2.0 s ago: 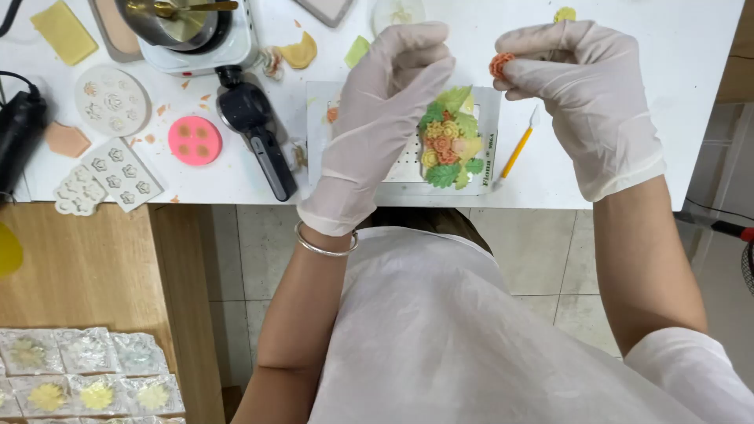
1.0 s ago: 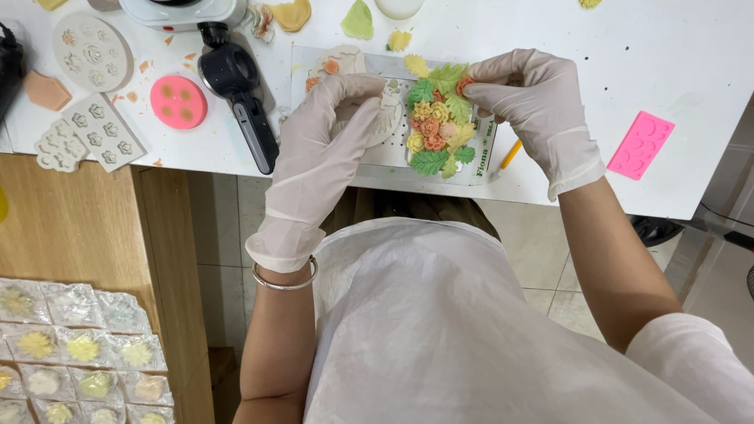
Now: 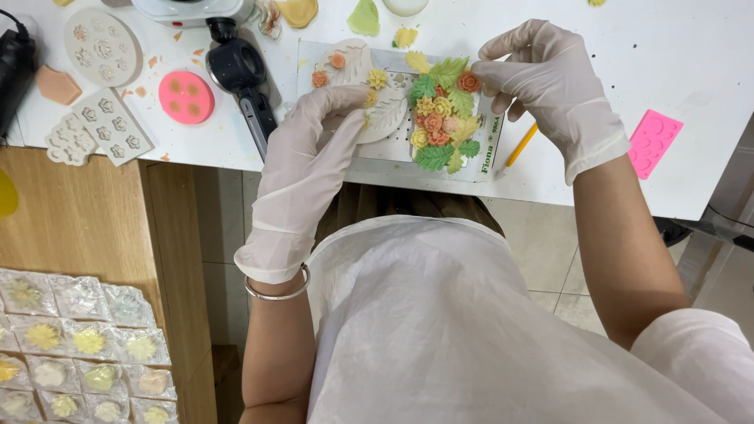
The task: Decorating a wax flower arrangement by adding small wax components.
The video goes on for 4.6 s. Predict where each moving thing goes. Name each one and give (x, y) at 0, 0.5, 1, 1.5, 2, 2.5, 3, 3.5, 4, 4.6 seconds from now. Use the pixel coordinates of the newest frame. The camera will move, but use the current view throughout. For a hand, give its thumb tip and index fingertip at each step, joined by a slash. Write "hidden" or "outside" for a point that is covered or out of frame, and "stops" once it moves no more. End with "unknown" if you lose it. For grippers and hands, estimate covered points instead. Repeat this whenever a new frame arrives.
large orange wax rose: (468, 81) (442, 87) stops
small orange wax flower: (337, 60) (337, 60) (337, 60) (337, 60) (337, 60) (326, 64) (342, 56) (334, 167) (433, 95) (439, 88)
left hand: (362, 118)/(364, 100) (321, 136)/(321, 117) (86, 96)/outside (201, 84)/(190, 67) (254, 87)/(255, 63) (326, 74)/(316, 59) (314, 48)/(334, 46) (315, 154)/(330, 165) (370, 117)/(381, 116) (411, 84)/(412, 68)
right hand: (475, 70)/(491, 60) (491, 55)/(501, 57) (486, 57)/(465, 66) (236, 33)/(236, 20) (433, 156)/(419, 143) (515, 150)/(508, 148) (481, 127)/(477, 113) (316, 169)/(325, 152) (425, 98)/(440, 103) (445, 100)/(454, 67)

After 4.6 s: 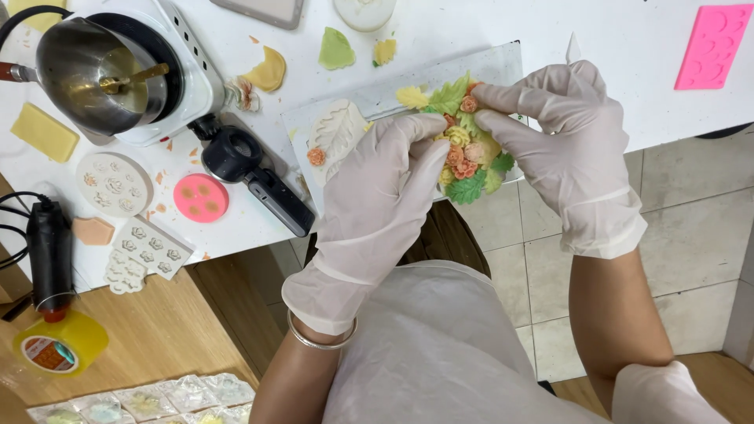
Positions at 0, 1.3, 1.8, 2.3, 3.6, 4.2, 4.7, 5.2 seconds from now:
small orange wax flower: (469, 104) hidden (510, 143) (402, 245) (152, 263) (109, 256) (94, 252) (196, 237)
long gold spoon: (134, 78) (134, 78) (134, 78) (134, 78) (134, 78) (108, 115) (162, 109) (388, 168)
left hand: (446, 153)/(439, 127) (342, 363)/(325, 354) (348, 323)/(344, 288) (405, 257)/(408, 233) (157, 269)/(138, 249) (101, 268)/(103, 247) (80, 262)/(83, 244) (186, 245)/(181, 224)
right hand: (483, 125)/(484, 86) (441, 154)/(462, 138) (522, 136)/(515, 142) (474, 237)/(453, 237) (162, 131)/(203, 79) (98, 82)/(127, 87) (165, 48)/(183, 83) (510, 160)/(447, 186)

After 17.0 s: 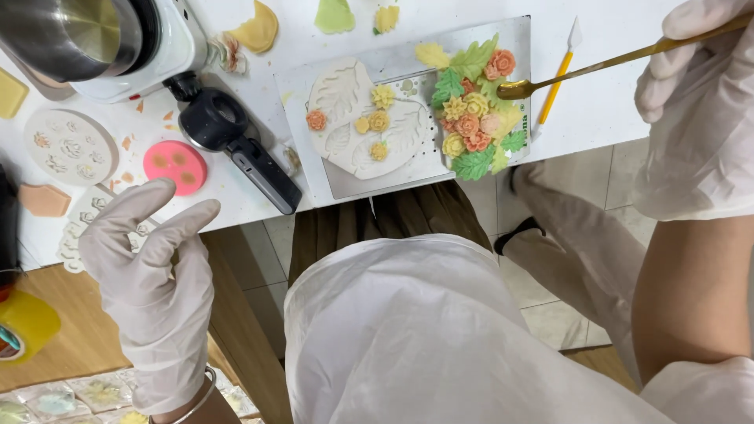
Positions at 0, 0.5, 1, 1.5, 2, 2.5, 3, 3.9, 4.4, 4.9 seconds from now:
long gold spoon: (624, 58) (615, 56) (619, 45) (624, 34) (606, 45) (600, 52) (600, 84) (653, 86) (678, 86) (619, 84)
left hand: (186, 238)/(208, 218) (186, 239)/(209, 217) (190, 240)/(213, 219) (197, 250)/(219, 228) (198, 251)/(225, 228) (204, 249)/(224, 227) (203, 256)/(224, 226) (204, 254)/(221, 226) (527, 169)/(504, 102) (471, 176)/(467, 121)
right hand: outside/(674, 73) (753, 13)/(682, 52) unknown

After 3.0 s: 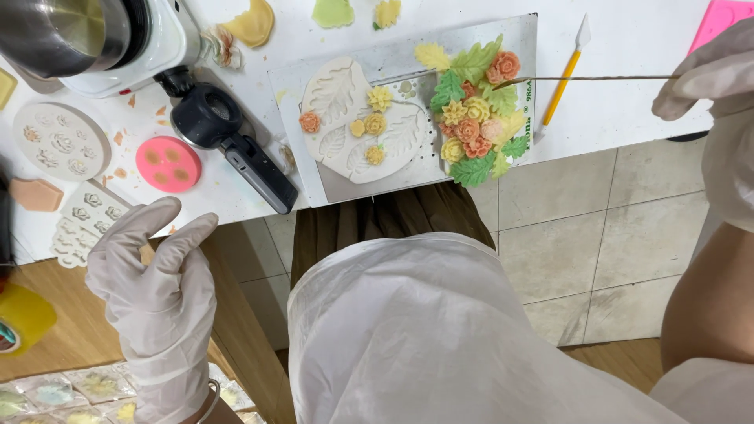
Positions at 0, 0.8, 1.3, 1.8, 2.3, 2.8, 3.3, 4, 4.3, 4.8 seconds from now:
long gold spoon: (603, 78) (656, 79) (680, 80) (622, 78) (516, 74) (132, 53) (118, 63) stops
small yellow wax flower: (378, 98) (378, 98) (378, 98) (378, 98) (378, 98) (378, 98) (378, 98) (482, 83) (537, 76) (465, 78)
left hand: (186, 257)/(208, 225) (186, 255)/(204, 226) (528, 169)/(506, 97) (470, 176)/(467, 118) (164, 287)/(141, 282) (51, 294)/(10, 281) (139, 268)/(112, 241) (275, 282)/(263, 257) (290, 288)/(280, 266) (305, 299)/(300, 284)

